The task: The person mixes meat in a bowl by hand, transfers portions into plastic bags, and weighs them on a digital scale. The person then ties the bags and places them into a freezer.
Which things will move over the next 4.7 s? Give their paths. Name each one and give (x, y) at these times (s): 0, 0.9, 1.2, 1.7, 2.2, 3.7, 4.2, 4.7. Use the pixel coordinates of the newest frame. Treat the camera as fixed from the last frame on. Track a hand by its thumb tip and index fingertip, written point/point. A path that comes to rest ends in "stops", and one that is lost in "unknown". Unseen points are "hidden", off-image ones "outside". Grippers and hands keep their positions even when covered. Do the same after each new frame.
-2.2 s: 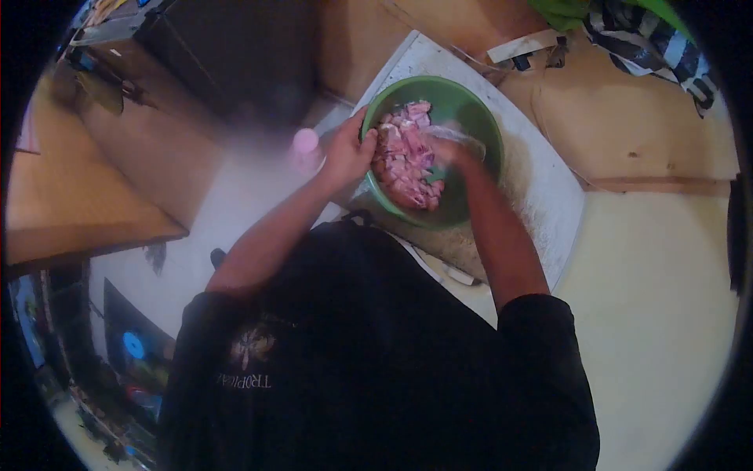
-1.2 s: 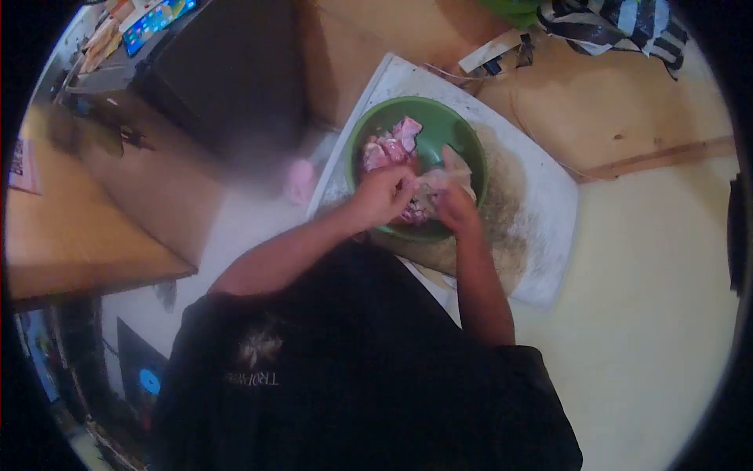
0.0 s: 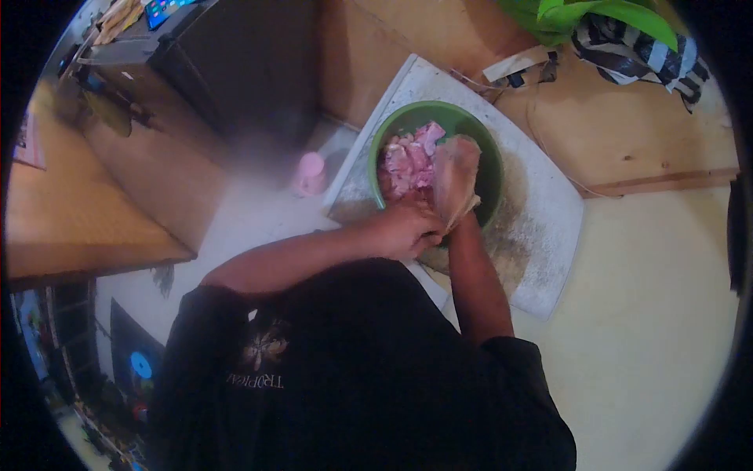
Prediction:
clear plastic bag: (455, 179) (428, 204) (436, 210) (431, 209) (437, 203) (472, 192) (489, 181) (479, 159)
raw meat pieces: (408, 162) (407, 163) (409, 163) (413, 165) (425, 167) (433, 198) (459, 200) (441, 201)
left hand: (436, 235)/(435, 231) (441, 260)/(439, 254) (439, 258)/(438, 251) (426, 244)/(424, 237) (416, 195)/(411, 186) (469, 163)/(491, 164) (476, 149)/(477, 156) (468, 109)/(470, 118)
right hand: (445, 151)/(455, 141) (406, 206)/(409, 199) (411, 213)/(410, 208) (408, 211)/(409, 202) (415, 193)/(413, 184) (455, 169)/(440, 176) (495, 180)/(479, 173) (501, 161)/(483, 151)

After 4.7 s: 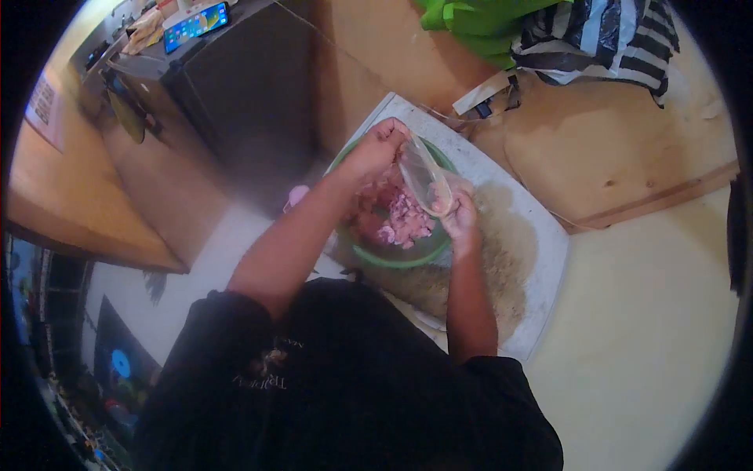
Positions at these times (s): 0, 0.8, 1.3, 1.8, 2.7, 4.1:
clear plastic bag: (428, 179) (385, 181) (376, 204) (372, 209) (390, 196) (349, 161)
raw meat pieces: (394, 214) (394, 214) (395, 228) (396, 229) (384, 248) (387, 219)
left hand: (409, 130)/(412, 137) (439, 152)/(436, 136) (375, 164)/(370, 169) (367, 169)/(372, 173) (410, 147)/(411, 153) (338, 99)/(346, 107)
right hand: (455, 183)/(439, 176) (412, 169)/(417, 164) (410, 228)/(413, 212) (381, 228)/(381, 203) (446, 199)/(449, 190) (390, 208)/(394, 192)

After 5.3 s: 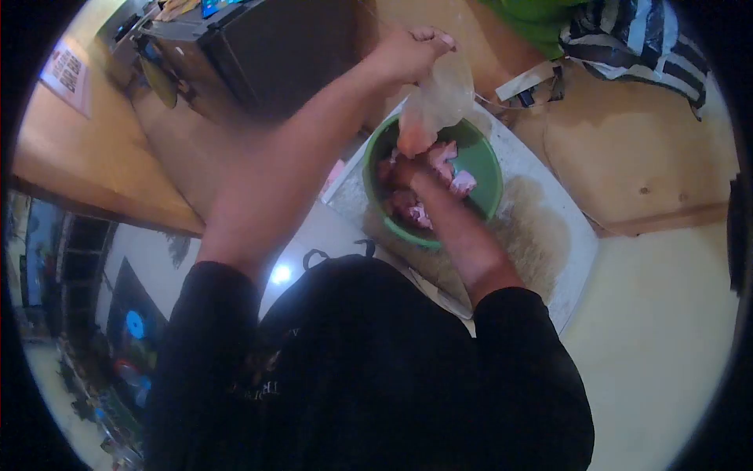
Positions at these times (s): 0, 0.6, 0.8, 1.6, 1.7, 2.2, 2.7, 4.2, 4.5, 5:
clear plastic bag: (435, 104) (427, 104) (426, 107) (396, 138) (400, 138) (395, 157) (409, 161) (403, 154) (415, 165) (404, 175)
raw meat pieces: (424, 188) (427, 193) (427, 194) (427, 197) (428, 196) (439, 188) (440, 199) (439, 183) (442, 193) (446, 183)
left hand: (450, 38)/(454, 48) (450, 38)/(456, 47) (451, 41)/(457, 49) (401, 109)/(386, 104) (405, 102)/(392, 99) (382, 128)/(384, 131) (405, 125)/(410, 132) (405, 139)/(392, 138) (424, 129)/(425, 134) (386, 151)/(397, 159)
right hand: (386, 165)/(399, 154) (456, 178)/(450, 164) (467, 180)/(458, 168) (414, 191)/(417, 180) (421, 202)/(421, 195) (419, 210)/(425, 208) (452, 193)/(450, 186) (437, 219)/(437, 213) (438, 221)/(433, 207) (457, 191)/(452, 181)

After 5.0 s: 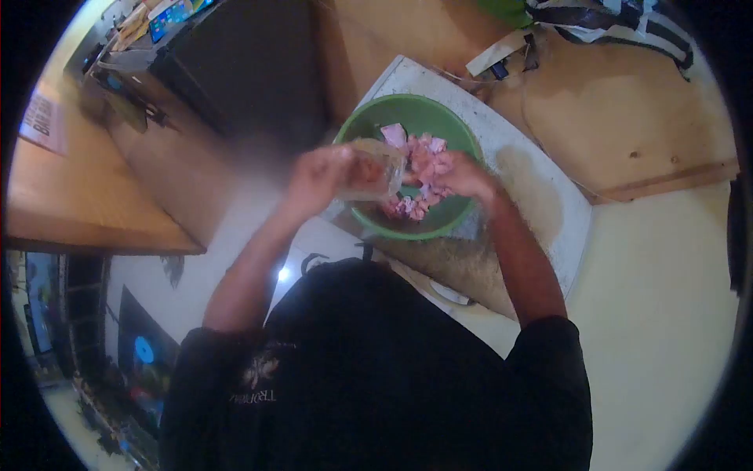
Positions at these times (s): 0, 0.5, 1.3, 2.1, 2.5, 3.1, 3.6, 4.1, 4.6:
clear plastic bag: (371, 171) (360, 153) (375, 157) (371, 151) (347, 91) (83, 216) (119, 318) (111, 357) (113, 370)
raw meat pieces: (421, 171) (413, 172) (412, 182) (397, 179) (397, 179) (397, 179) hidden hidden hidden
left hand: (348, 148)/(361, 154) (338, 115)/(351, 120) (368, 120)/(368, 120) (359, 94)/(366, 102) (282, 17)/(292, 33) (38, 214)/(49, 211) (93, 314)/(100, 312) (129, 408)/(131, 411) (175, 460)/(180, 459)
right hand: (434, 178)/(428, 168) (414, 212)/(416, 188) (419, 204)/(415, 196) (371, 146)/(378, 138) (386, 51)/(394, 48) (63, 154)/(73, 143) (105, 305)/(107, 301) (94, 348)/(98, 346) (105, 371)/(108, 367)

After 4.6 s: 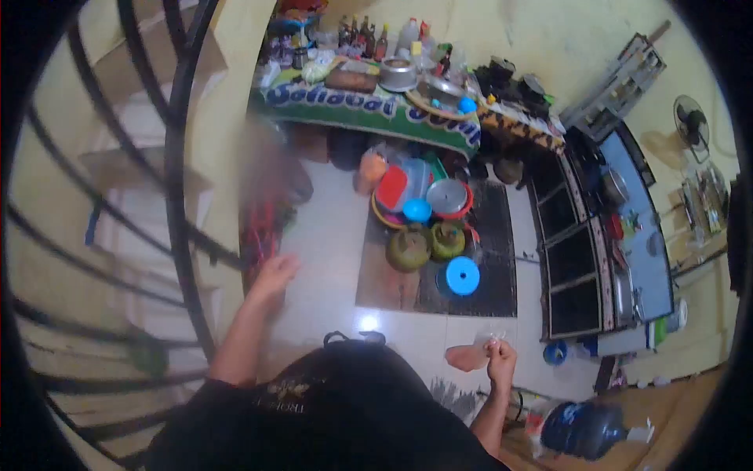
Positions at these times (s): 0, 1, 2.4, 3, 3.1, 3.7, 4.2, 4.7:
clear plastic bag: (473, 354) (413, 180) (410, 145) (408, 138) (410, 138) (417, 128) (421, 122) (421, 119)
left hand: (297, 260)/(296, 256) (327, 62)/(327, 64) (341, 63)/(340, 68) (336, 65)/(336, 71) (334, 66)/(334, 71) (335, 77)/(332, 79) stops
right hand: (492, 339)/(487, 346) (428, 178)/(427, 187) (424, 138)/(419, 151) (422, 131)/(419, 144) (424, 131)/(421, 143) (432, 121)/(429, 133) (434, 114)/(432, 125) (433, 110)/(432, 121)

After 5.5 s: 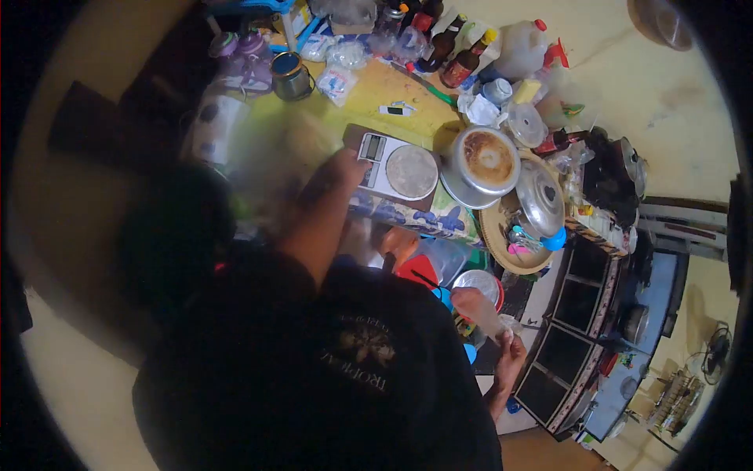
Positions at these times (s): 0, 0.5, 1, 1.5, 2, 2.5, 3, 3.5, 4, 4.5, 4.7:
clear plastic bag: (482, 312) (483, 326) (481, 333) (479, 341) (476, 339) (477, 338) (521, 385) (510, 453) outside outside outside
left hand: (371, 163)/(359, 159) (369, 163)/(355, 154) (372, 155)/(358, 150) (370, 148)/(362, 130) (329, 145)/(321, 127) (372, 179)/(374, 155) (497, 353)/(522, 340) (511, 447)/(505, 445) outside outside outside
right hand: (509, 331)/(500, 333) (511, 336)/(502, 339) (508, 345)/(499, 346) (501, 357)/(491, 359) (499, 351)/(489, 354) (497, 354)/(489, 356) (534, 398)/(527, 397) outside/(528, 468) outside outside outside

